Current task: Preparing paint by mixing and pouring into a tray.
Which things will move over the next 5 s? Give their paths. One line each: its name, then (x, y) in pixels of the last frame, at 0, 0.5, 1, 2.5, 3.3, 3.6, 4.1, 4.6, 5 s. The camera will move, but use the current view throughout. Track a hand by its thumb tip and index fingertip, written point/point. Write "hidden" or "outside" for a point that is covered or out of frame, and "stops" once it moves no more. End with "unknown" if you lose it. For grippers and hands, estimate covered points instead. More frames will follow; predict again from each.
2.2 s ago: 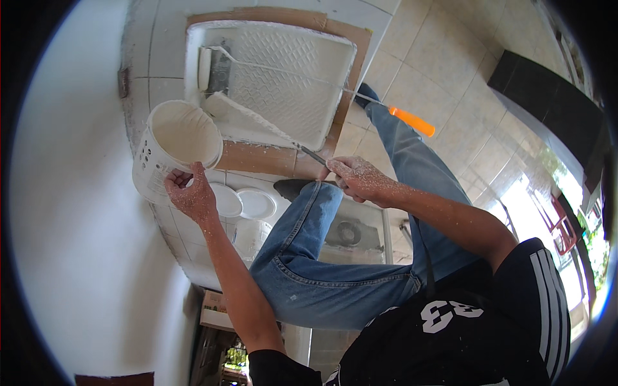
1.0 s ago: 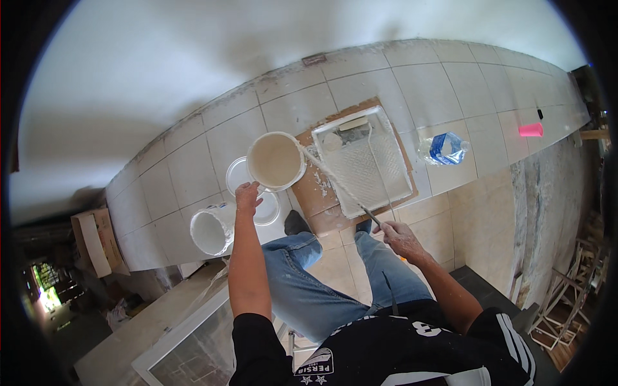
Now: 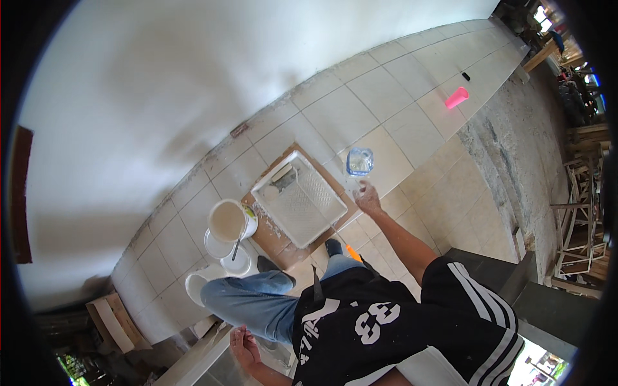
clear plastic bottle with blue label: (359, 162) (350, 167) (334, 192) (329, 210) (316, 212) (311, 210) (305, 207) stops
left hand: (235, 333)/(237, 331) (241, 319)/(240, 313) (299, 258)/(276, 235) (214, 201)/(216, 194) (173, 210)/(178, 206) stops
right hand: (349, 196)/(355, 185) (350, 166)/(358, 158) (333, 203)/(337, 186) (328, 239)/(341, 197) (311, 238)/(314, 203) (306, 234)/(306, 202) (300, 229)/(300, 200) stops

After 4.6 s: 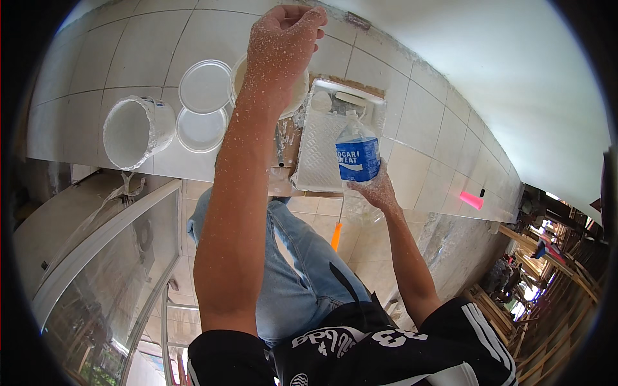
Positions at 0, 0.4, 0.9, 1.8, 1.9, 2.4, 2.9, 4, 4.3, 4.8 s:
clear plastic bottle with blue label: (358, 162) (358, 161) (355, 159) (358, 157) (358, 157) (363, 160) (362, 160) (423, 179) (433, 173) (419, 161)
right hand: (351, 184)/(374, 160) (351, 183)/(374, 159) (350, 182)/(375, 155) (350, 180)/(375, 154) (351, 181)/(375, 155) (352, 184)/(375, 160) (352, 183)/(377, 159) (394, 189)/(423, 186) (402, 177)/(430, 182) (388, 160)/(400, 164)

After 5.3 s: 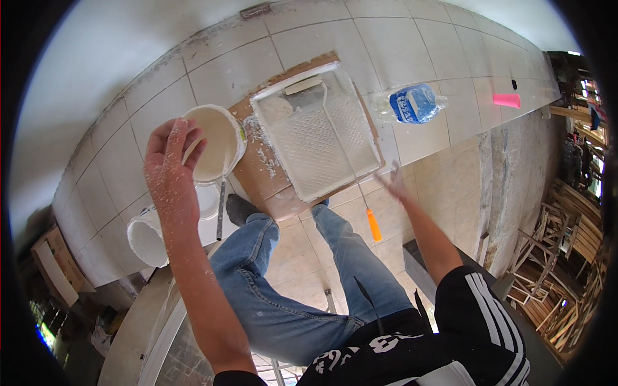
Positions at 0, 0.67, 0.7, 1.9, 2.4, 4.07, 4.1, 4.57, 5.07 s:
paint roller with orange handle: (345, 152) (354, 167) (353, 165) (347, 176) (342, 177) (370, 172) (371, 169) (367, 171) (359, 178)
left hand: (178, 128)/(180, 124) (177, 112)/(182, 110) (177, 111)/(181, 109) stops
right hand: (371, 178)/(392, 162) (392, 239)/(392, 232) (391, 236)/(392, 229) (400, 233)/(399, 226) (394, 234)/(394, 225) (411, 231)/(412, 222) (409, 230)/(409, 220) (408, 232)/(408, 225) (403, 238)/(404, 229)

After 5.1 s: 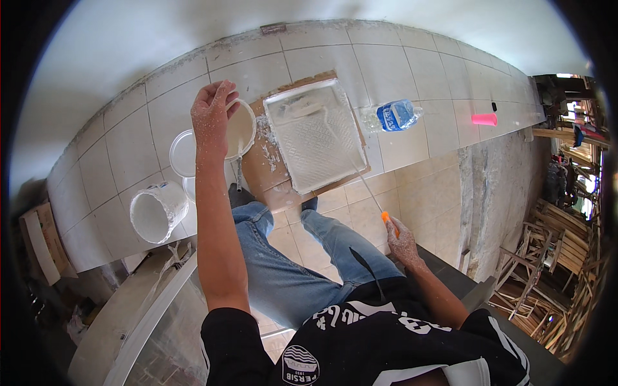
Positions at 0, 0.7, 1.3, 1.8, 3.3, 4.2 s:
paint roller with orange handle: (351, 163) (342, 154) (337, 154) (342, 152) (357, 156) (352, 143)
right hand: (388, 222)/(388, 217) (373, 216)/(373, 211) (367, 218)/(367, 214) (371, 214)/(371, 210) (390, 218)/(394, 202) (395, 194)/(394, 179)

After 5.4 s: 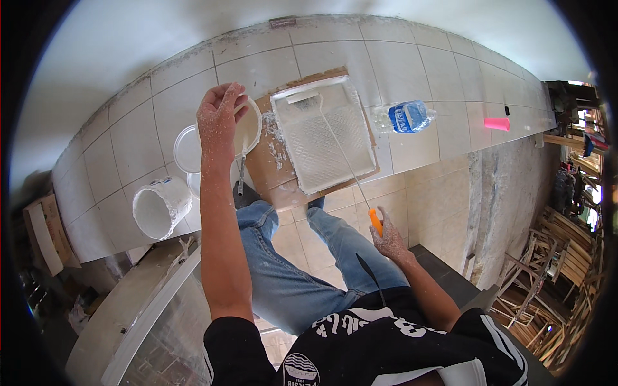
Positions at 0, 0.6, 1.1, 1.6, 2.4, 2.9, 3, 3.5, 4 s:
clear plastic bottle with blue label: (406, 118) (406, 118) (402, 113) (408, 118) (343, 159) (334, 161) (334, 160) (333, 157) (333, 154)
paint roller with orange handle: (343, 154) (326, 145) stops
left hand: (236, 85)/(237, 86) (254, 89)/(252, 91) (255, 90)/(254, 91) (250, 96)/(249, 96) (229, 98)/(230, 99) stops
right hand: (374, 227)/(378, 212) (366, 196)/(384, 177) (399, 122)/(424, 112) (404, 124)/(430, 125) (354, 158)/(363, 131) (337, 159)/(346, 138) (337, 158)/(346, 138) (333, 151)/(343, 135) (331, 146)/(341, 133)

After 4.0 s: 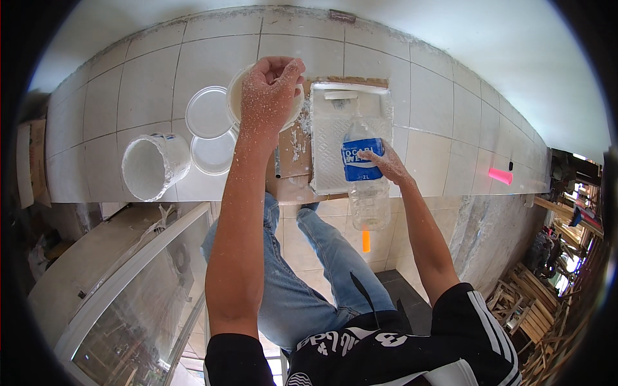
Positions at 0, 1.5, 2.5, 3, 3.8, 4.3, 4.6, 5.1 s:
clear plastic bottle with blue label: (364, 163) (444, 159) (444, 148) stops
paint roller with orange handle: (355, 145) (355, 145) (367, 162) (402, 164) (445, 214) (445, 211) (442, 212) (432, 202)
left hand: (301, 61)/(297, 63) (306, 63)/(302, 65) (305, 63)/(300, 66) (305, 47)/(299, 50) (201, 241)/(211, 224) (202, 200)/(235, 176) (208, 187)/(242, 161) (201, 183)/(245, 157)
right hand: (362, 154)/(371, 144) (441, 159)/(463, 159) (355, 232)/(357, 233) (400, 241)/(401, 237) (408, 234)/(405, 229) (408, 230)/(406, 223) (409, 229)/(408, 221) (399, 226)/(396, 219)

